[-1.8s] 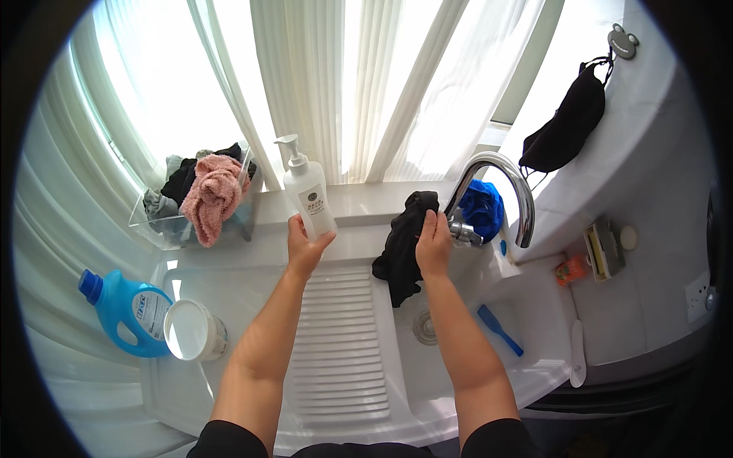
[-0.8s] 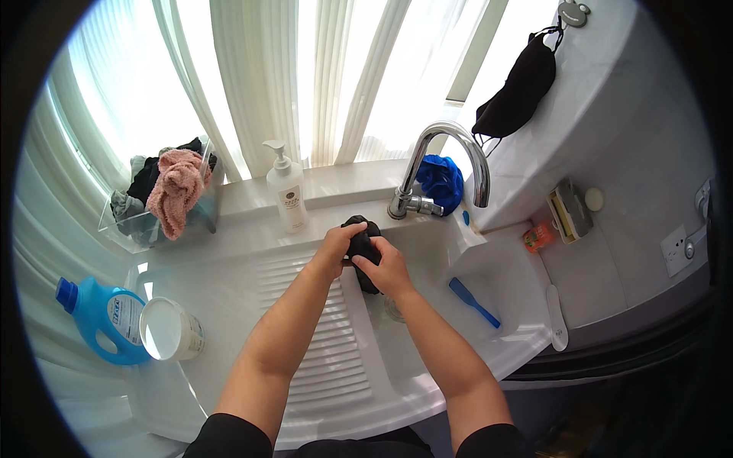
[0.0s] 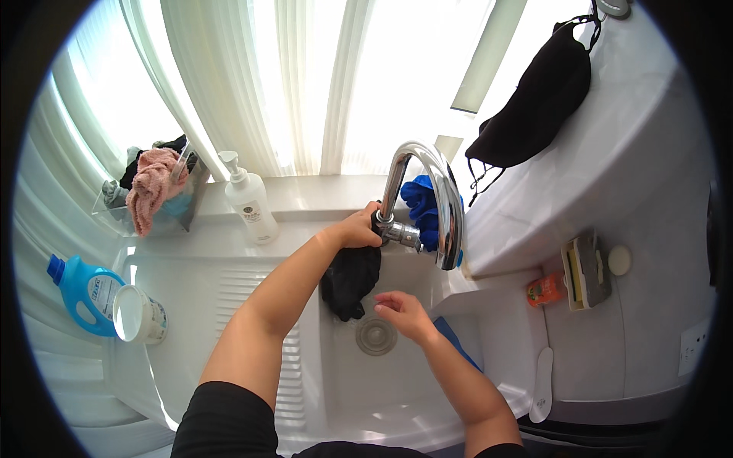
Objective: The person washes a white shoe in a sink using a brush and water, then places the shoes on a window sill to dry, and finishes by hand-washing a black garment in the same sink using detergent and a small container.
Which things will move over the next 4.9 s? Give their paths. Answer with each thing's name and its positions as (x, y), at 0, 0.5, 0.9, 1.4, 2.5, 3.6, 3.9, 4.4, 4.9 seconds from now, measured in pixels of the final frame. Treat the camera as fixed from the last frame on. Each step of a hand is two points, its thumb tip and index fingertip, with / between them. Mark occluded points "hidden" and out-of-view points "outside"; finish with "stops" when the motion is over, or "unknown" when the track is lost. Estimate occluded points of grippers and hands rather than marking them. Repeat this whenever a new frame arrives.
black garment: (352, 276) (354, 288) (368, 312) (345, 282) (353, 279) (349, 292) (347, 284) (355, 310) (366, 312)
left hand: (376, 242)/(383, 213) (358, 259)/(363, 241) (389, 312)/(397, 274) (344, 223)/(341, 220) (371, 236)/(384, 218) (358, 248)/(362, 243) (356, 226)/(356, 220) (358, 287)/(352, 281) (381, 278)/(379, 270)
right hand: (379, 308)/(378, 299) (393, 316)/(393, 305) (390, 293)/(399, 270) (359, 277)/(376, 244) (347, 318)/(344, 307) (367, 304)/(365, 295) (372, 299)/(369, 291) (387, 304)/(390, 297) (390, 288)/(393, 280)

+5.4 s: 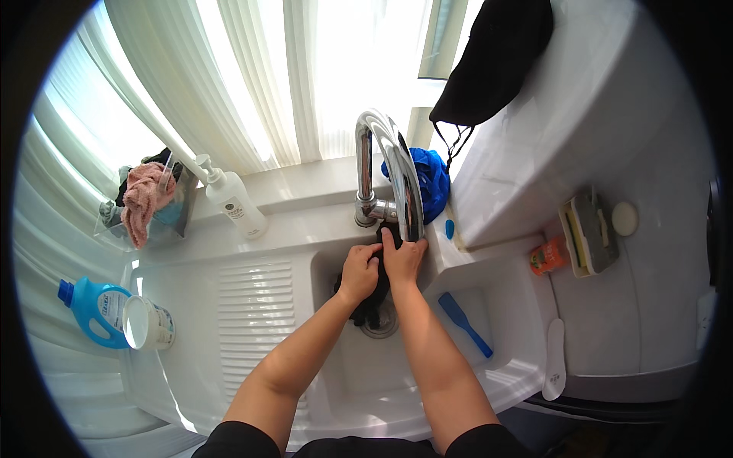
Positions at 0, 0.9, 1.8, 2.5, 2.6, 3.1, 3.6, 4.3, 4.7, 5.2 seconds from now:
black garment: (372, 286) (360, 290) (380, 313) (354, 316) (341, 317) (253, 313) (264, 279) (373, 333) (355, 354) (205, 367)
left hand: (374, 257)/(377, 243) (338, 289)/(337, 276) (348, 346)/(348, 336) (262, 378)/(264, 371) (242, 375)/(242, 369) (200, 368)/(200, 364) (199, 361)/(200, 356) (253, 363)/(255, 357) (298, 400)/(298, 394) (197, 413)/(195, 408)
right hand: (392, 232)/(410, 219) (365, 265)/(356, 251) (391, 298)/(409, 272) (341, 286)/(333, 267) (329, 289)/(321, 269) (216, 332)/(198, 323) (241, 269)/(231, 257) (387, 346)/(385, 317) (372, 357)/(358, 339) (203, 375)/(187, 362)

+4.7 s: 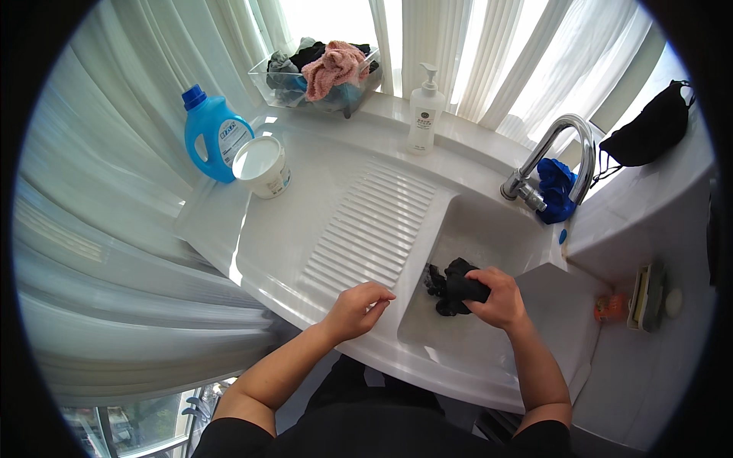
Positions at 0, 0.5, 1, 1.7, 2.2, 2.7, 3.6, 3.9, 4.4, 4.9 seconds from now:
black garment: (455, 287) (288, 233) (346, 303) (253, 251) (260, 225) (282, 259) (492, 388) (529, 384) (469, 315) (456, 318)
left hand: (383, 300)/(388, 295) (264, 266)/(265, 261) (271, 270)/(274, 264) (227, 289)/(227, 283) (225, 283)/(222, 276) (232, 285)/(229, 277) (368, 305)/(364, 291) (390, 312)/(389, 298) (427, 340)/(433, 332) (428, 339)/(430, 329)
right hand: (466, 297)/(466, 276) (296, 237)/(289, 217) (383, 329)/(362, 316) (276, 238)/(261, 228) (211, 239)/(205, 233) (274, 299)/(260, 294) (499, 401)/(486, 401) (545, 394)/(535, 391) (465, 343)/(461, 313) (462, 318)/(456, 295)

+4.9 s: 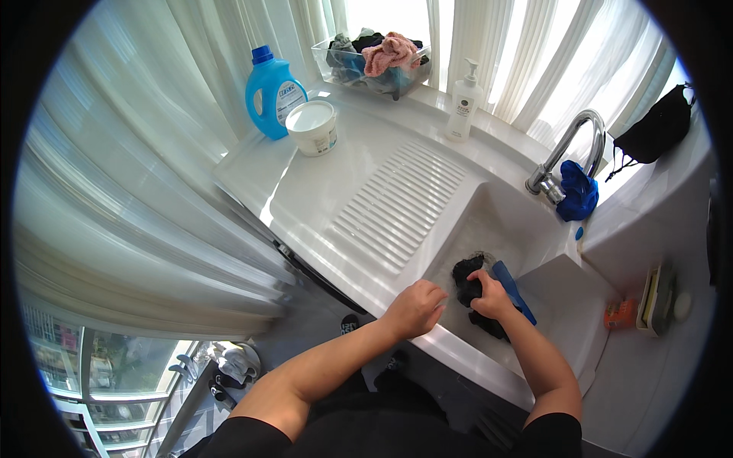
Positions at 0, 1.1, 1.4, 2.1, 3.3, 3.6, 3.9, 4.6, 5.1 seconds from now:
black garment: (472, 286) (500, 276) (501, 284) stops
blue scrub brush: (511, 290) (511, 290) (506, 303) (536, 310) (596, 373) stops
left hand: (441, 307)/(445, 295) (472, 279)/(476, 267) (457, 281)/(461, 270) (491, 302)/(495, 293) (512, 229)/(522, 243) (502, 225)/(513, 239) (493, 223)/(509, 229) (515, 248)/(519, 254) (503, 244)/(495, 250)
right hand: (476, 301)/(473, 278) (514, 284)/(521, 270) (500, 327)/(513, 320) (539, 334)/(544, 327) (557, 194)/(570, 199) (556, 210)/(548, 208) (520, 228)/(508, 223) (513, 248)/(508, 245) (555, 202)/(557, 199)

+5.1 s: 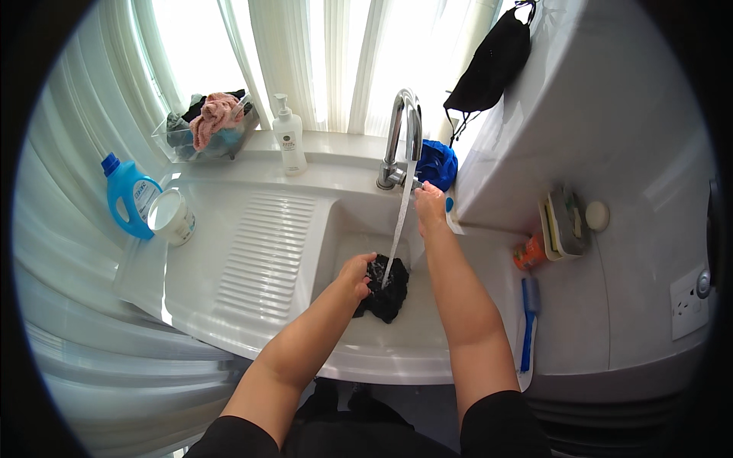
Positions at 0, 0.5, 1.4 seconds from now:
left hand: (376, 251)/(374, 258) (388, 218)/(387, 219) (389, 288)/(383, 269)
right hand: (413, 188)/(417, 182) (436, 162)/(423, 165) (420, 308)/(419, 292)

